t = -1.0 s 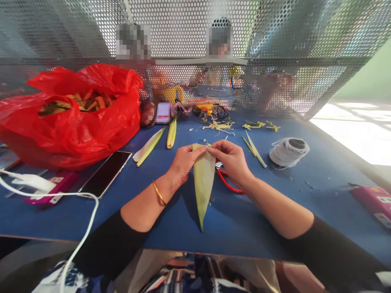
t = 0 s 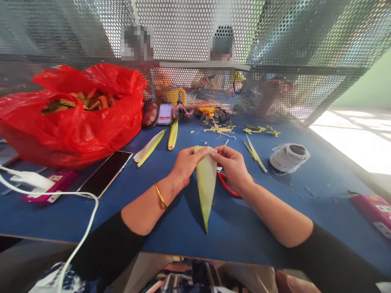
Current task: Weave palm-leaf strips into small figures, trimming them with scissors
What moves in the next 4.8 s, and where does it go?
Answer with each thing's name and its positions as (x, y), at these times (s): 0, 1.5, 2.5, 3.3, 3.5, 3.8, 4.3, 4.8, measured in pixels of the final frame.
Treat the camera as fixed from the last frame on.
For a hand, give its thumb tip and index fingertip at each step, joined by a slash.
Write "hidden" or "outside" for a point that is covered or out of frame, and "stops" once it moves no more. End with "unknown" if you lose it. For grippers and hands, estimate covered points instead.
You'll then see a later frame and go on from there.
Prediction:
pale green palm leaf, split into strips: (206, 182) (216, 170) (214, 179) (212, 191) stops
left hand: (211, 150)/(210, 154) (209, 153)/(207, 152) (227, 166)/(221, 163) (214, 155)/(212, 158) stops
right hand: (209, 152)/(213, 156) (228, 140)/(221, 151) (218, 146)/(222, 150) (210, 157)/(216, 157) stops

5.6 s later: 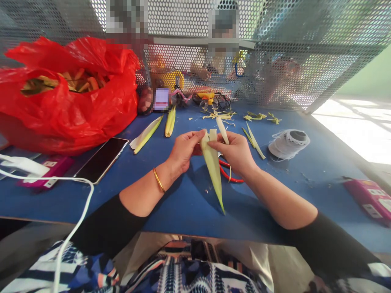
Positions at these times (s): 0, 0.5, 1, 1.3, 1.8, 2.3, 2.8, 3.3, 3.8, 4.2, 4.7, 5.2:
pale green palm leaf, split into strips: (213, 168) (212, 167) (212, 166) (211, 163) (206, 154) (197, 150) (208, 165) (214, 169) (213, 176) (214, 177) (213, 175) (210, 175)
left hand: (211, 131)/(207, 139) (209, 134)/(204, 139) (203, 132)/(200, 138) (204, 130)/(202, 137) (195, 132)/(195, 138) (193, 131)/(190, 137) (218, 139)/(210, 144) (225, 146)/(216, 149) (215, 141)/(211, 146) (214, 142)/(212, 146) (211, 140)/(210, 144) (207, 138)/(208, 142)
right hand: (207, 143)/(213, 144) (209, 142)/(217, 146) (206, 143)/(213, 148) (207, 144)/(213, 148) (219, 136)/(226, 142) unknown

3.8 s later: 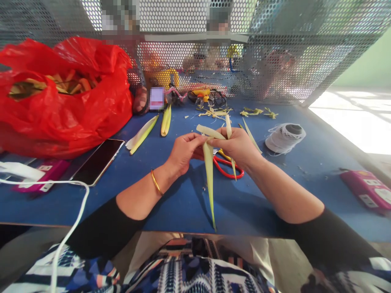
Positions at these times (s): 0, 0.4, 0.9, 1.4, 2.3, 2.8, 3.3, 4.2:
pale green palm leaf, split into strips: (209, 173) (210, 174) (209, 172) (206, 172) (204, 170) (209, 163) (207, 163) (204, 164)
left hand: (210, 138)/(206, 143) (209, 139)/(207, 143) (206, 137)/(205, 141) (203, 135)/(203, 140) (196, 136)/(197, 139) (208, 131)/(204, 139) (206, 134)/(202, 140) (199, 136)/(198, 139)
right hand: (207, 141)/(214, 142) (205, 140)/(214, 141) (204, 140)/(210, 142) (201, 144)/(208, 144) (198, 148)/(206, 148) (204, 140)/(211, 141) (205, 139)/(210, 142) (199, 146)/(206, 147)

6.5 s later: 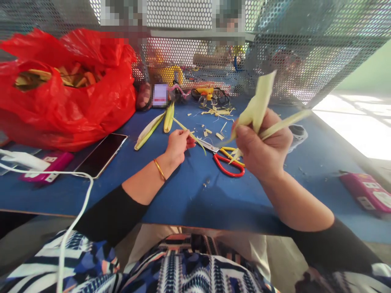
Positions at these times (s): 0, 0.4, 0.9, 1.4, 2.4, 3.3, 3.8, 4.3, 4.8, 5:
pale green palm leaf, split into strips: (190, 134) (209, 137) (209, 140) (206, 137) (199, 124) (210, 139) (206, 143) (191, 144) (197, 151) (196, 150)
left hand: (188, 131)/(189, 133) (209, 135)/(206, 135) (208, 134)/(203, 133) (209, 134)/(201, 134) (205, 128)/(198, 130) (212, 150)/(216, 151) (208, 146)/(209, 151) (204, 135)/(204, 138) (205, 138)/(206, 141) (201, 136)/(208, 138)
right hand: (238, 126)/(237, 127) (215, 136)/(212, 131) (205, 143)/(206, 137) (206, 139)/(208, 143) (216, 133)/(218, 143) (215, 145)/(218, 152) (216, 141)/(221, 149) (216, 139)/(217, 143) (208, 151)/(203, 151) (205, 155)/(201, 156)

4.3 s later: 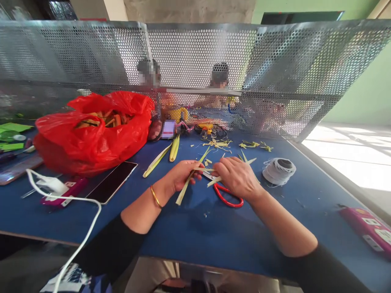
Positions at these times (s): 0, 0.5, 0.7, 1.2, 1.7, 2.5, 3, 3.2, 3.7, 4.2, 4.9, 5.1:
pale green palm leaf, split into strips: (192, 174) (197, 180) (196, 179) (195, 179) (194, 176) (204, 182) (197, 181) (196, 180) (190, 174) (189, 173) (189, 169) (189, 169)
left hand: (203, 166)/(203, 169) (205, 169)/(205, 172) (202, 167)/(207, 169) (199, 166)/(202, 165) (199, 166)/(202, 165) (213, 172)/(217, 180) (203, 168)/(207, 168) (200, 166)/(206, 165) (190, 158)/(193, 154) (191, 158)/(192, 154) (190, 155)/(192, 154) (189, 155)/(191, 153)
right hand: (213, 171)/(215, 174) (207, 181)/(203, 180) (204, 184)/(201, 185) (201, 187)/(199, 189) (203, 181)/(198, 176) (216, 162)/(219, 167) (208, 179)/(207, 174) (202, 181)/(202, 183) (197, 187)/(193, 188) (189, 209)/(190, 186) (191, 203)/(194, 179) (190, 201)/(196, 181)

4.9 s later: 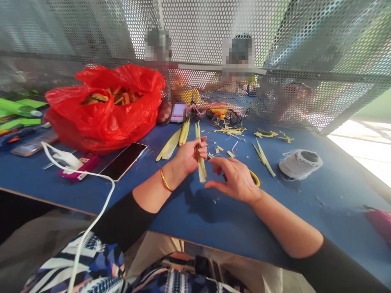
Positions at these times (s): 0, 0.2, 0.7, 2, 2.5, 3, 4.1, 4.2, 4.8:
pale green palm leaf, split into strips: (200, 155) (200, 155) (201, 154) (226, 148) (226, 154) (220, 156) (216, 160) stops
left hand: (202, 141)/(205, 139) (201, 141)/(205, 138) (201, 140)/(203, 138) (225, 153)/(223, 162) (224, 154)/(219, 167) (220, 155)/(220, 160) (221, 160)/(219, 168) (219, 160)/(217, 168) (216, 161)/(216, 168)
right hand: (203, 189)/(207, 165) (202, 187)/(208, 167) (207, 176)/(209, 172) (226, 152)/(224, 150) (234, 147)/(234, 151) (227, 154)/(228, 156) (225, 160)/(221, 164) (224, 159)/(220, 163) (264, 162)/(264, 162)

